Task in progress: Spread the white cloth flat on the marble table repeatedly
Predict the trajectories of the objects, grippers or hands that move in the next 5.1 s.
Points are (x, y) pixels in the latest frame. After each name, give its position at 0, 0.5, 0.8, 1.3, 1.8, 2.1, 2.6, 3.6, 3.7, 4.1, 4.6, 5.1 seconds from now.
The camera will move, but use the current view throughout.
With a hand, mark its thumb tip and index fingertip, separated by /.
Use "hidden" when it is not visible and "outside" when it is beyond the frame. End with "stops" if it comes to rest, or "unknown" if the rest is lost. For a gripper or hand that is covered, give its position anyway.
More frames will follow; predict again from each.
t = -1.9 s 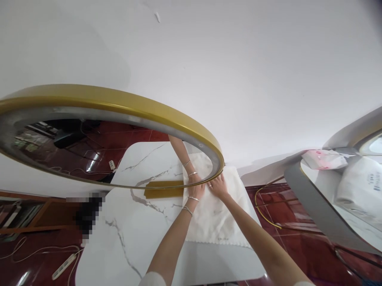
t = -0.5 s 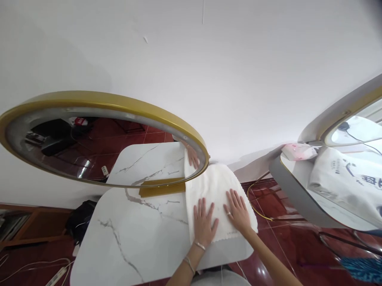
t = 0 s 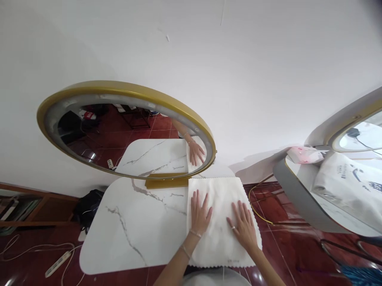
white cloth: (221, 219) (202, 225) (180, 230) (152, 229) (130, 228) (128, 219) (128, 207) (143, 229) (135, 231) (117, 236) (163, 231) (188, 223)
left hand: (209, 210)/(208, 197) (191, 211)/(189, 198) (170, 215)/(169, 202) (145, 216)/(145, 202) (126, 215)/(126, 202) (125, 207)/(124, 195) (125, 193)/(123, 183) (134, 234)/(132, 217) (126, 235)/(124, 219) (107, 242)/(101, 230) (152, 237)/(147, 223) (168, 202)/(169, 193)
right hand: (229, 220)/(234, 205) (210, 224)/(214, 208) (188, 227)/(192, 212) (165, 213)/(166, 199) (142, 212)/(142, 198) (140, 203)/(141, 190) (137, 188)/(142, 179) (153, 223)/(152, 210) (147, 224)/(144, 212) (119, 240)/(116, 226) (164, 237)/(160, 223) (192, 240)/(190, 227)

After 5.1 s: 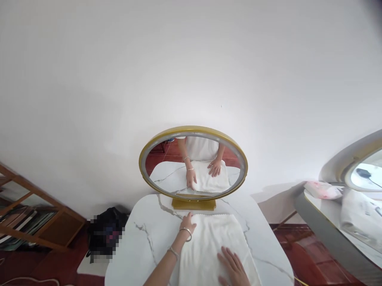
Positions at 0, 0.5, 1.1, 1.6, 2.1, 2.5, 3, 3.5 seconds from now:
white cloth: (215, 250) (214, 255) (217, 259) (202, 257) (225, 224) (214, 158) (217, 167) (194, 150)
left hand: (193, 224)/(193, 214) (200, 245)/(202, 241) (196, 243)/(192, 243) (186, 233)/(183, 235) (180, 196)/(180, 199) (223, 131)/(219, 117) (243, 147)/(237, 147) (187, 127)/(192, 120)
right hand: (220, 274)/(217, 255) (216, 241)/(212, 237) (240, 240)/(232, 242) (255, 253)/(251, 250) (271, 206)/(265, 203) (245, 153)/(252, 143) (241, 172)/(247, 162) (205, 141)/(207, 127)

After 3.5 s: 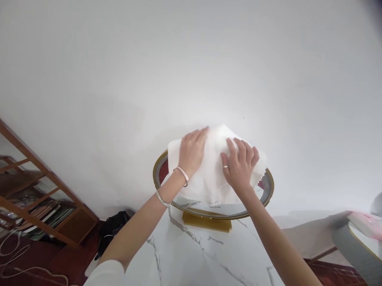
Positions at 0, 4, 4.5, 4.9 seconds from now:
white cloth: (214, 165) (213, 204) (215, 214) (234, 177)
right hand: (226, 156)/(229, 141) (223, 199)/(217, 195) unknown

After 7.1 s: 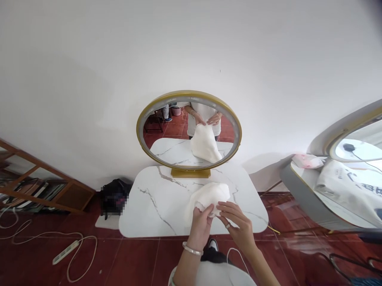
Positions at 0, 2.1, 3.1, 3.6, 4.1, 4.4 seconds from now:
white cloth: (210, 199) (259, 226) (231, 211) (230, 210) (230, 205) (230, 199)
left hand: (213, 203)/(207, 194) (202, 214)/(204, 216) (211, 194)/(208, 183) (205, 185)/(204, 183) (214, 184)/(212, 175) (215, 178)/(212, 171)
right hand: (220, 216)/(217, 217) (319, 210)/(329, 211) (266, 236)/(263, 234) (235, 203)/(237, 191) (232, 196)/(233, 185) (222, 184)/(222, 174)

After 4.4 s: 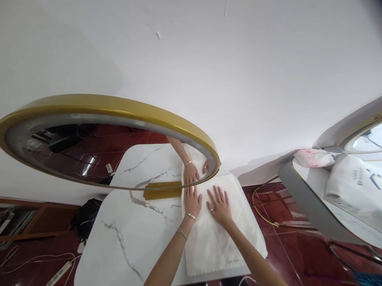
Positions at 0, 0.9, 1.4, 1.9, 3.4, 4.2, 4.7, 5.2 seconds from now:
white cloth: (218, 223) (213, 208) (227, 208) (220, 211) (224, 236) (192, 234) (132, 246) (145, 246)
left hand: (200, 194)/(197, 184) (203, 183)/(202, 177) (231, 187)/(229, 176) (218, 188)/(218, 179) (208, 220)/(206, 207) (182, 219)/(180, 206) (124, 232)/(124, 220) (137, 231)/(137, 218)
right hand: (209, 202)/(207, 190) (208, 186)/(207, 177) (236, 221)/(239, 207) (227, 203)/(228, 190) (236, 239)/(239, 220) (202, 235)/(204, 222) (143, 242)/(142, 229) (157, 239)/(163, 225)

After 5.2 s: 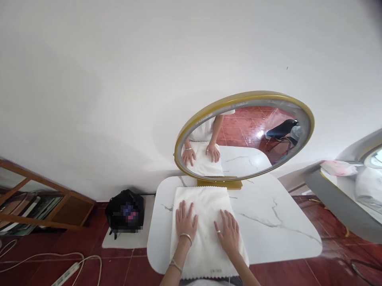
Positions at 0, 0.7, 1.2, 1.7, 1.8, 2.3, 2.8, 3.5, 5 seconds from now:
white cloth: (205, 228) (181, 201) (177, 222) (183, 223) (181, 214) (177, 239) (203, 231) (284, 234) (319, 212)
left hand: (194, 215)/(192, 203) (177, 191)/(175, 183) (167, 212)/(165, 201) (174, 211)/(173, 199) (173, 204)/(172, 193) (165, 237)/(161, 223) (193, 228)/(188, 214) (245, 202)/(244, 199) (276, 169)/(276, 171)
right hand: (215, 223)/(221, 209) (188, 191)/(192, 179) (184, 215)/(185, 200) (188, 217)/(190, 202) (186, 210)/(188, 196) (178, 242)/(175, 223) (207, 232)/(202, 218) (287, 236)/(289, 218) (339, 192)/(329, 192)

